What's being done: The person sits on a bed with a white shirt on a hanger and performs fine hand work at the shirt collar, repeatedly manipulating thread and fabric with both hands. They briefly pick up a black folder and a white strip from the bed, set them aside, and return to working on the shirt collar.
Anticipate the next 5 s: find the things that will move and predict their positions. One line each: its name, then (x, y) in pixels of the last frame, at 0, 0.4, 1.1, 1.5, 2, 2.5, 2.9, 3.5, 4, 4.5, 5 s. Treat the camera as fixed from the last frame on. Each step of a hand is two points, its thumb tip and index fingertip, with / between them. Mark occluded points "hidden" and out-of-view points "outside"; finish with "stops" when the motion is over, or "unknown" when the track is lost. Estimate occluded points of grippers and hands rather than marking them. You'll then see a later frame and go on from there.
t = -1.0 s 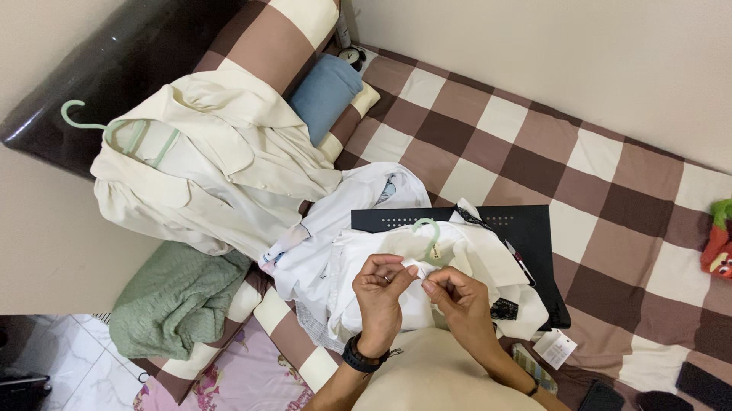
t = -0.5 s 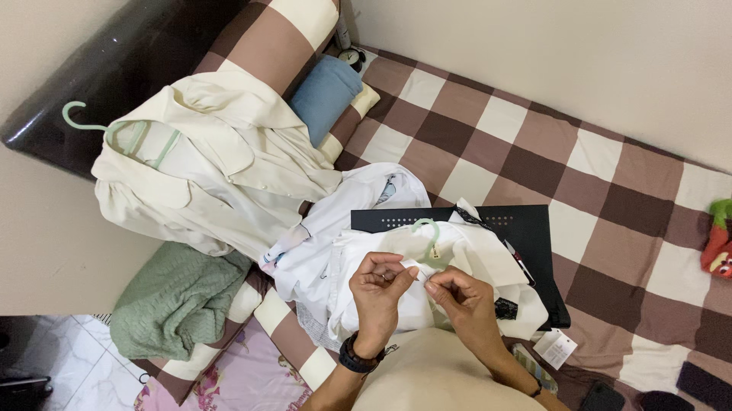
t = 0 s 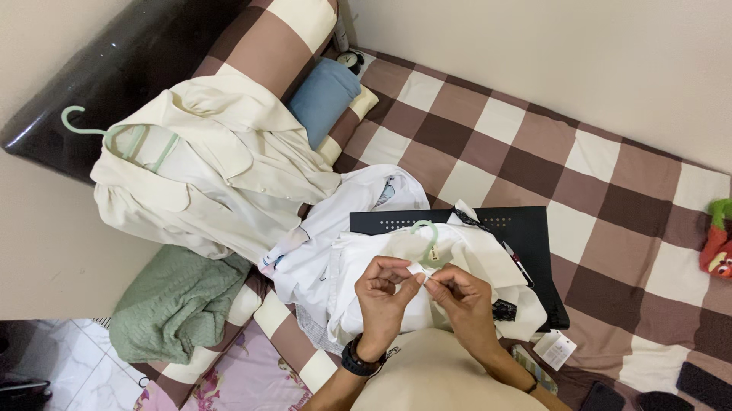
sewing needle with white thread: (426, 280) (424, 278) (424, 266) (450, 247) (585, 174) (683, 149) (667, 177) (434, 278) (428, 276) (425, 270) (424, 258)
left hand: (421, 277)/(408, 265) (423, 277)/(408, 259) (424, 285)/(407, 263) (423, 290)/(400, 265) (421, 293)/(400, 259) (422, 296)/(402, 261) (421, 285)/(402, 254) (410, 257)/(388, 237) (411, 263)/(388, 241) (419, 263)/(393, 243) (424, 272)/(400, 245)
right hand: (427, 284)/(428, 290) (427, 282)/(442, 265) (428, 267)/(434, 267) (464, 239)/(467, 241) (633, 156)/(628, 171) outside/(718, 153) outside/(698, 165) (438, 284)/(440, 285) (433, 287)/(433, 285) (428, 277)/(427, 279) (438, 265)/(431, 259)

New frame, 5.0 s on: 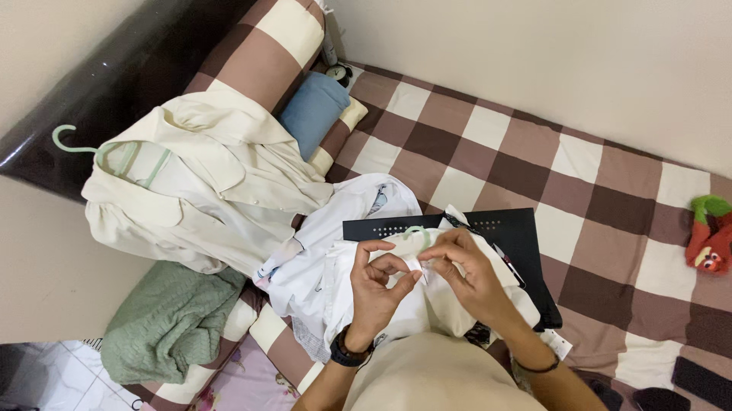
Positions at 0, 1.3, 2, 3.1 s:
white shirt with black lace trim on a green hanger: (426, 285) (428, 292) (438, 296) (448, 304)
sewing needle with white thread: (419, 259) (657, 168) (483, 228) hidden
left hand: (419, 273)/(394, 247) (418, 292)/(414, 275) (421, 294)/(419, 274) (413, 291)/(414, 282)
right hand: (432, 265)/(425, 260) (698, 141)/(692, 151) (478, 225)/(480, 224) (556, 309)/(557, 306)

